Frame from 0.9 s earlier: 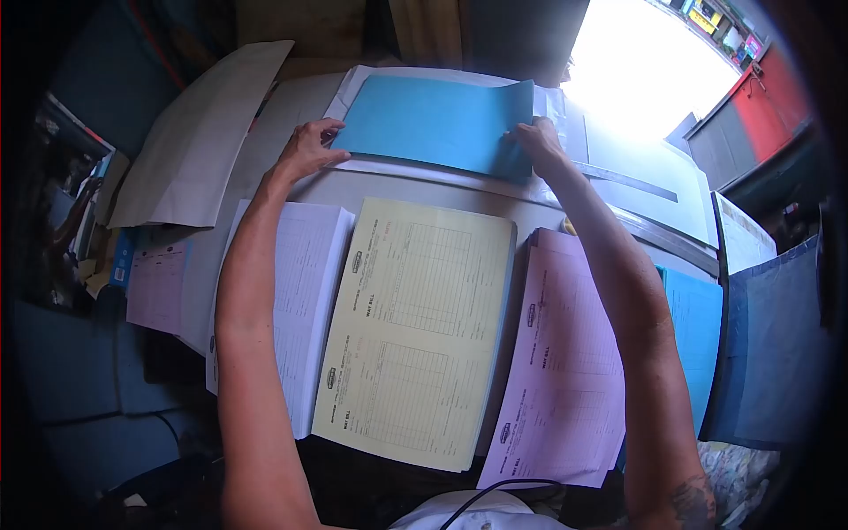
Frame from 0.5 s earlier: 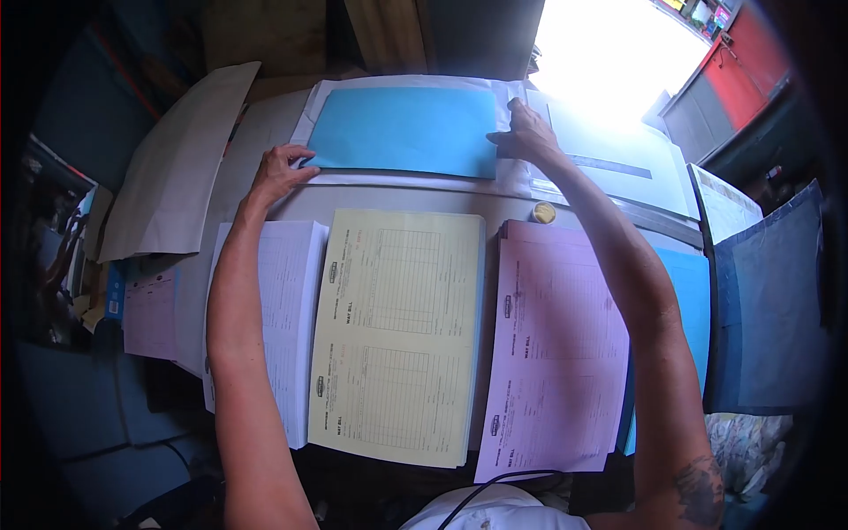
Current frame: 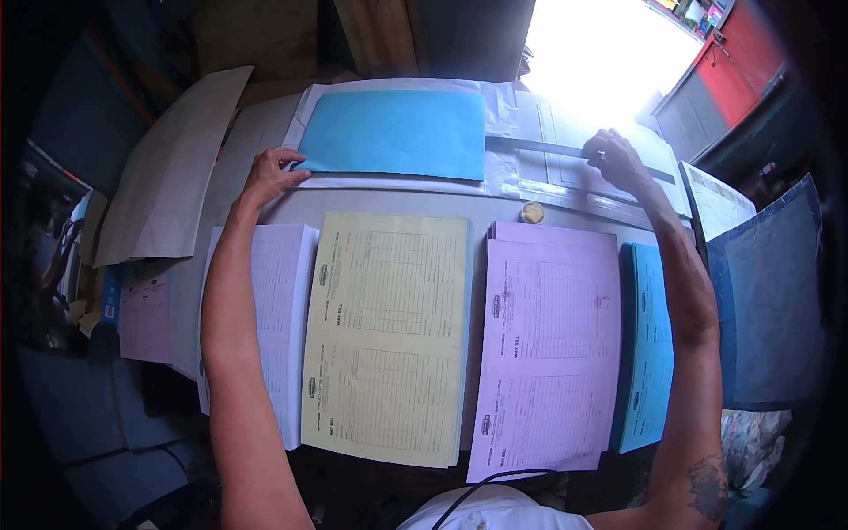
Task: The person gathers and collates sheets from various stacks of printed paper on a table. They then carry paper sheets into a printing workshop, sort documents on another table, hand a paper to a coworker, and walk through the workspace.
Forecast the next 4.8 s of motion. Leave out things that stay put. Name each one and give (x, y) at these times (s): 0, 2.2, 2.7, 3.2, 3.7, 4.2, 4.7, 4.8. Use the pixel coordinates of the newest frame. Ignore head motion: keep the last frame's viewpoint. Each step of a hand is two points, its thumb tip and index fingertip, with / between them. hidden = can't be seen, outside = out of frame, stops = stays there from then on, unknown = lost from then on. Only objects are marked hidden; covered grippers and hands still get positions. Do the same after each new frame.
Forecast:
long metal ruler: (583, 152) (546, 165) stops

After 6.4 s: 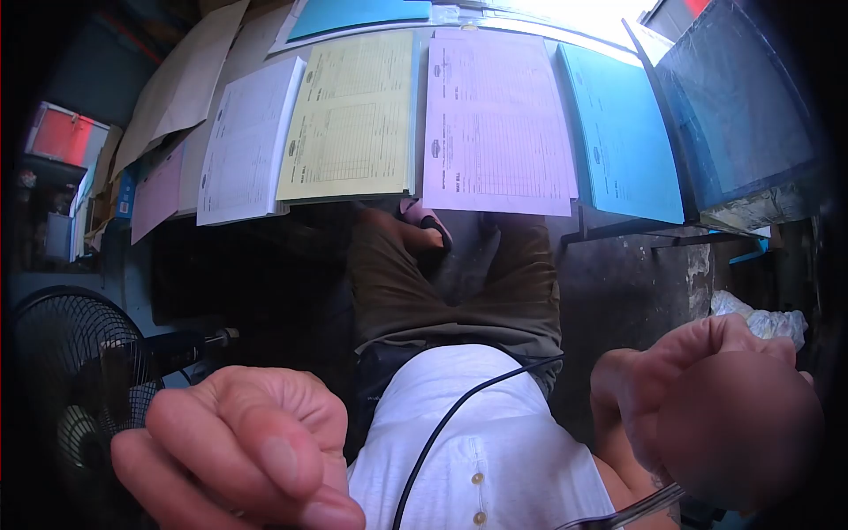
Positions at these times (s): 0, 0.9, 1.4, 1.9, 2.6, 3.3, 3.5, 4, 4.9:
collated form set (white, yellow, pink, blue): (246, 139) (246, 139) (246, 139) (246, 139) (246, 139) (246, 139) (246, 139) (246, 139) (335, 122)

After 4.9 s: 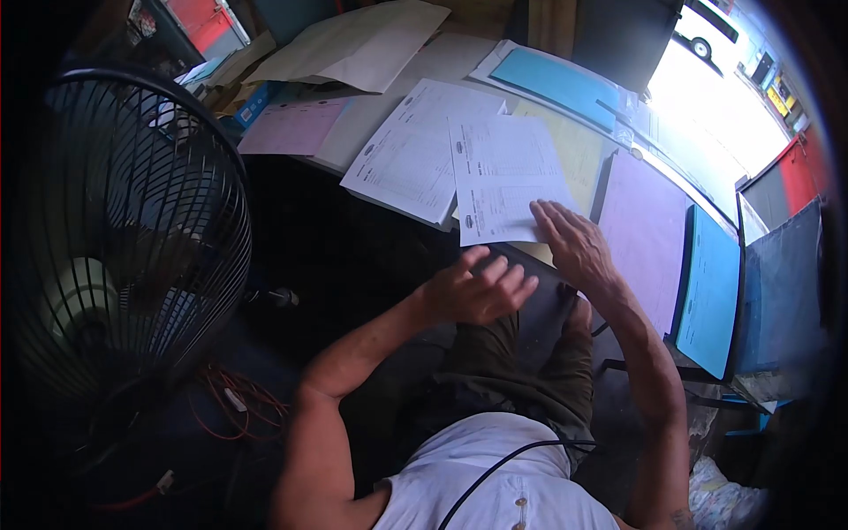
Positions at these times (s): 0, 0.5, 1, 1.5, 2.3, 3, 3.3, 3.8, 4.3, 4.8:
collated form set (white, yellow, pink, blue): (510, 176) (538, 187) (551, 175) (628, 247) (711, 280) (711, 288) (709, 281) (709, 288) stops
white and yellow form pair: (417, 148) (417, 148) (417, 148) (417, 148) (417, 148) (417, 148) (420, 149) (437, 133) (514, 173) (510, 177)
left hand: (509, 287)/(527, 277) (489, 267)/(493, 256) (593, 323)/(610, 301) (599, 316)/(611, 307) (680, 364)/(684, 350) (438, 225)/(421, 171) (369, 217)/(371, 202) (444, 180)/(460, 164) (504, 251)/(515, 242) (497, 243)/(503, 239)
right hand: (551, 237)/(538, 206) (545, 257)/(538, 233) (599, 243)/(589, 225) (637, 333)/(643, 311) (717, 355)/(714, 340) (716, 371)/(715, 348) stops

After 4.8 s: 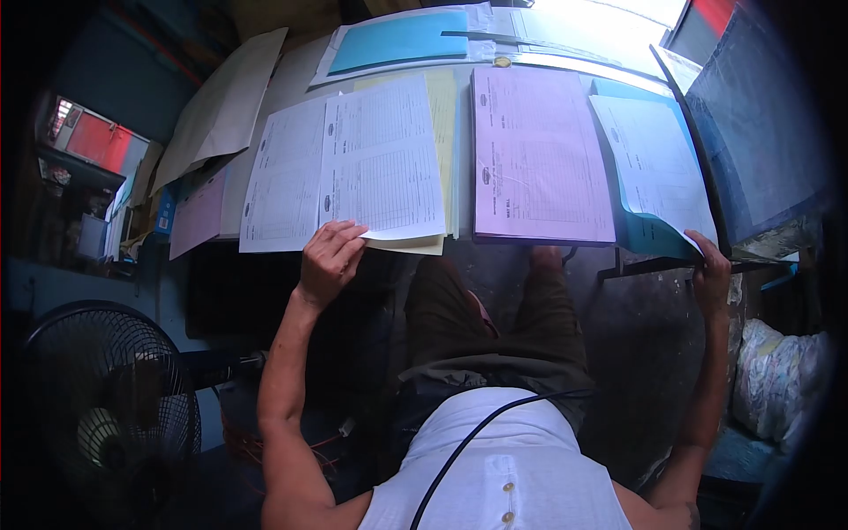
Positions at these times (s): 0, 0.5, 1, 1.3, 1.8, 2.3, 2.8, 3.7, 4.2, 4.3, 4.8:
collated form set (white, yellow, pink, blue): (652, 166) (656, 164) (660, 156) (669, 152) (675, 152) (671, 149) (667, 145) (658, 143) stops
white and yellow form pair: (380, 159) (383, 134) (477, 109) (484, 100) (494, 132) (490, 138) (468, 108) (428, 106) (404, 163) (401, 158) (397, 150)
pink printed form: (538, 154) (538, 154) (538, 154) (538, 154) (538, 154) (569, 164) (521, 130) (534, 162) stops
left hand: (361, 243)/(361, 237) (336, 199)/(338, 188) (496, 163)/(514, 150) (498, 169)/(510, 159) (505, 242)/(502, 218) (492, 222)/(499, 215) (470, 162)/(471, 158) (357, 135)/(368, 122) (386, 252)/(378, 253) (382, 248)/(375, 247) (383, 240)/(379, 235)
right hand: (702, 255)/(691, 229) (705, 258)/(693, 229) (707, 234)/(704, 221) (711, 216)/(709, 202) (713, 218)/(709, 208) (710, 219)/(709, 206) (709, 218)/(707, 204) (707, 217)/(704, 208) stops

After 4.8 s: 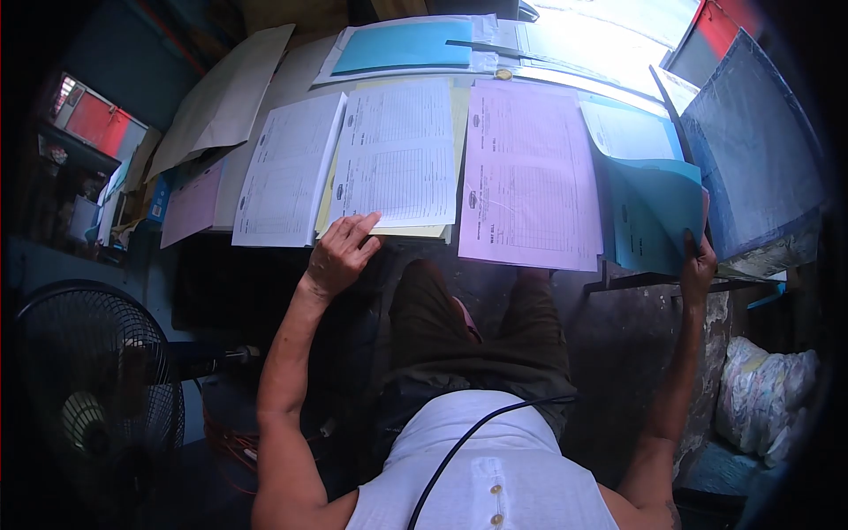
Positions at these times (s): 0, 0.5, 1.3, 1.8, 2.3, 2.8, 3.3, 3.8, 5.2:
collated form set (white, yellow, pink, blue): (644, 162) (644, 158) (645, 173) (644, 170) (645, 183) (652, 194) stops
white and yellow form pair: (395, 154) (401, 148) (345, 160) (347, 159) (350, 161) (346, 161) stops
pink printed form: (527, 172) (527, 172) (527, 172) (527, 172) (527, 172) (527, 172) (527, 172) (527, 170) (561, 156)
left hand: (376, 240)/(372, 235) (362, 220)/(384, 200) (287, 224)/(298, 213) (295, 232)/(301, 215) (298, 235)/(302, 214) (336, 258)/(330, 237) (471, 267)/(474, 262) (468, 260)/(472, 257) (470, 244)/(474, 250)
right hand: (689, 231)/(685, 221) (690, 227)/(686, 216) (683, 253)/(673, 229) (688, 255)/(678, 231) (685, 270)/(676, 244) (669, 286)/(668, 250) (562, 281)/(559, 253) (558, 272)/(565, 250) (614, 167)/(608, 166)

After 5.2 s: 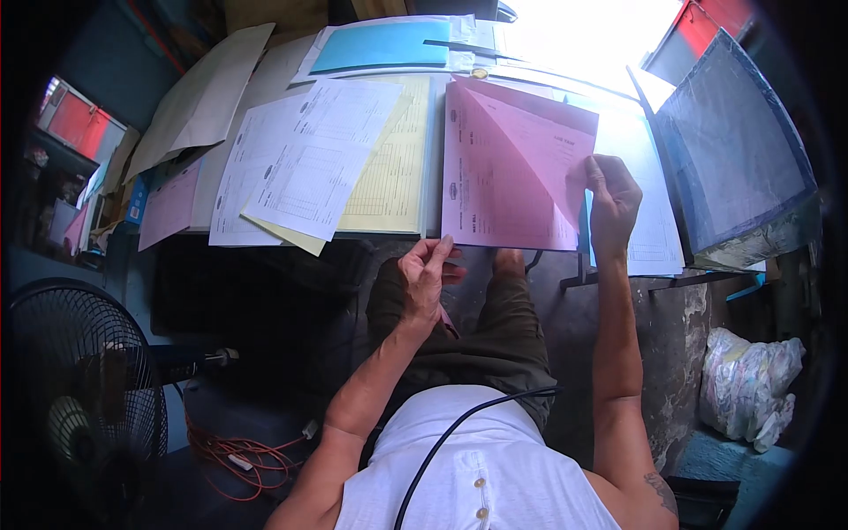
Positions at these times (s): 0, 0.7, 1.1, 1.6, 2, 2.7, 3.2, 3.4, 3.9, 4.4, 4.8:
pink printed form: (537, 152) (497, 161) (502, 166) (553, 69) (576, 53) (532, 170) (526, 188) (525, 192) (530, 195) (517, 160) (497, 180)
pink printed form: hidden (483, 243) (498, 249) (511, 228) (506, 215) (462, 206) (463, 209) (464, 205) (476, 154) (468, 115) (468, 115)
left hand: (447, 239)/(451, 245) (427, 202)/(467, 205) (454, 206)/(473, 218) (498, 249)/(496, 221) (499, 244)/(496, 216) (479, 246)/(487, 216) (480, 245)/(483, 218) (477, 233)/(485, 208) (476, 165)/(485, 144) (486, 168)/(483, 170) (476, 122)/(476, 120)
right hand: (590, 161)/(584, 160) (510, 243)/(507, 237) (538, 225)/(540, 226) (651, 34)/(643, 25) (673, 32)/(660, 20) (529, 283)/(522, 275) (530, 281)/(526, 279) (533, 287)/(530, 282) (553, 278)/(557, 272) (532, 191)/(533, 170) (558, 158)/(548, 187)

